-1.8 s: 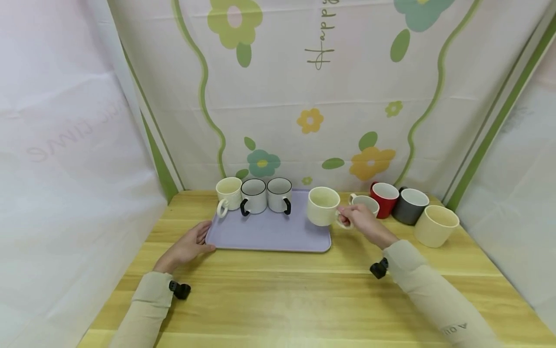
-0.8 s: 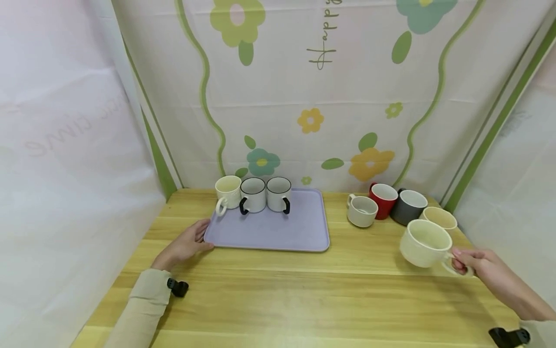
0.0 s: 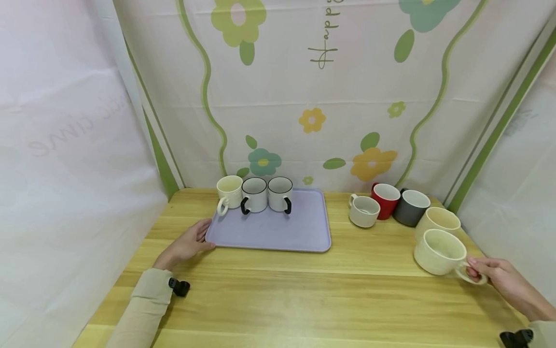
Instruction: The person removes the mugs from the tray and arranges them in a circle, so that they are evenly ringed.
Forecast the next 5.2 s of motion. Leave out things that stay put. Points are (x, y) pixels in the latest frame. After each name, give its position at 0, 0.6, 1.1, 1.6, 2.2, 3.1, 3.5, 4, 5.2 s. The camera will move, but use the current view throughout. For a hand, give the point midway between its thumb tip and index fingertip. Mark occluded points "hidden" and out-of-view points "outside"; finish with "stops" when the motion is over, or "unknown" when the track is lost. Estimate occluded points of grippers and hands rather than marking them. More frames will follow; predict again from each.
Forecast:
white mug with black rim and handle: (280, 193) (280, 193) (280, 193) (280, 193) (280, 194) (304, 208) (342, 219) (397, 247) (413, 261)
right hand: (473, 269) (478, 254) (401, 225) (313, 211) (282, 206) (310, 217) (352, 235) (411, 268) (423, 283)

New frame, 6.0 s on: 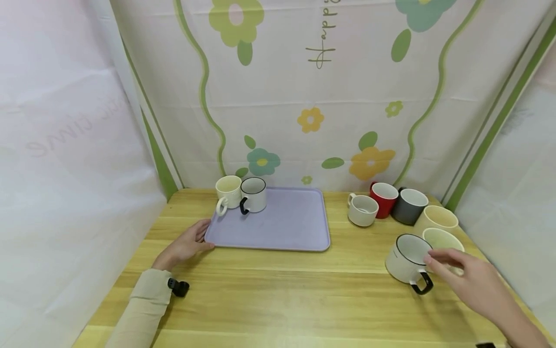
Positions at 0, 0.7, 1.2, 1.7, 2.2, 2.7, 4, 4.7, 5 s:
white mug with black rim and handle: (254, 194) (254, 194) (254, 194) (253, 195) (253, 206) (278, 218) (370, 245) (376, 247) (377, 245)
right hand: (426, 260) (283, 215) (244, 207) (243, 210) (253, 216) (277, 224) (358, 262) (363, 260) (362, 256)

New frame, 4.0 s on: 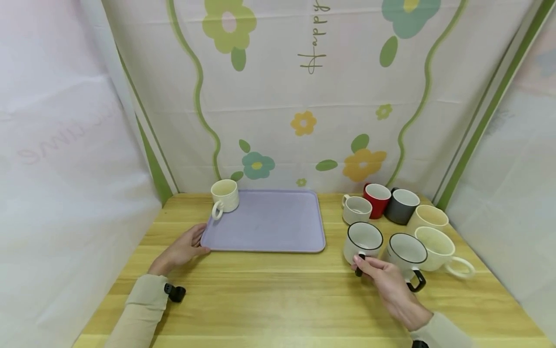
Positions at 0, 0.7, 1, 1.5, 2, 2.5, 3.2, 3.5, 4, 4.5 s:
small cream mug with loop handle: (225, 195) (225, 195) (225, 195) (225, 195) (225, 195) (225, 195) (226, 194) (222, 210) (243, 223) (307, 210)
right hand: (353, 261) (358, 259) (356, 255) (359, 263) (317, 243) (238, 213) (209, 214) (221, 222) (234, 232) (284, 214)

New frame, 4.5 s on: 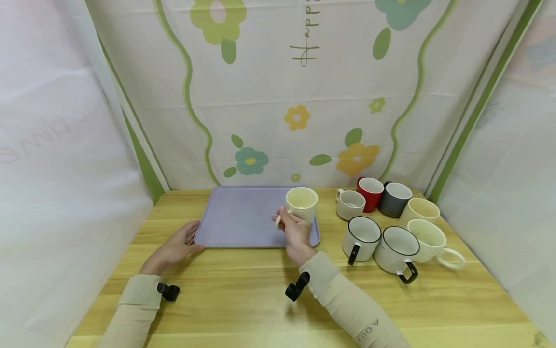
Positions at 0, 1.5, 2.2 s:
small cream mug with loop handle: (301, 206) (340, 216) (341, 216)
right hand: (277, 210) (317, 215) (321, 217)

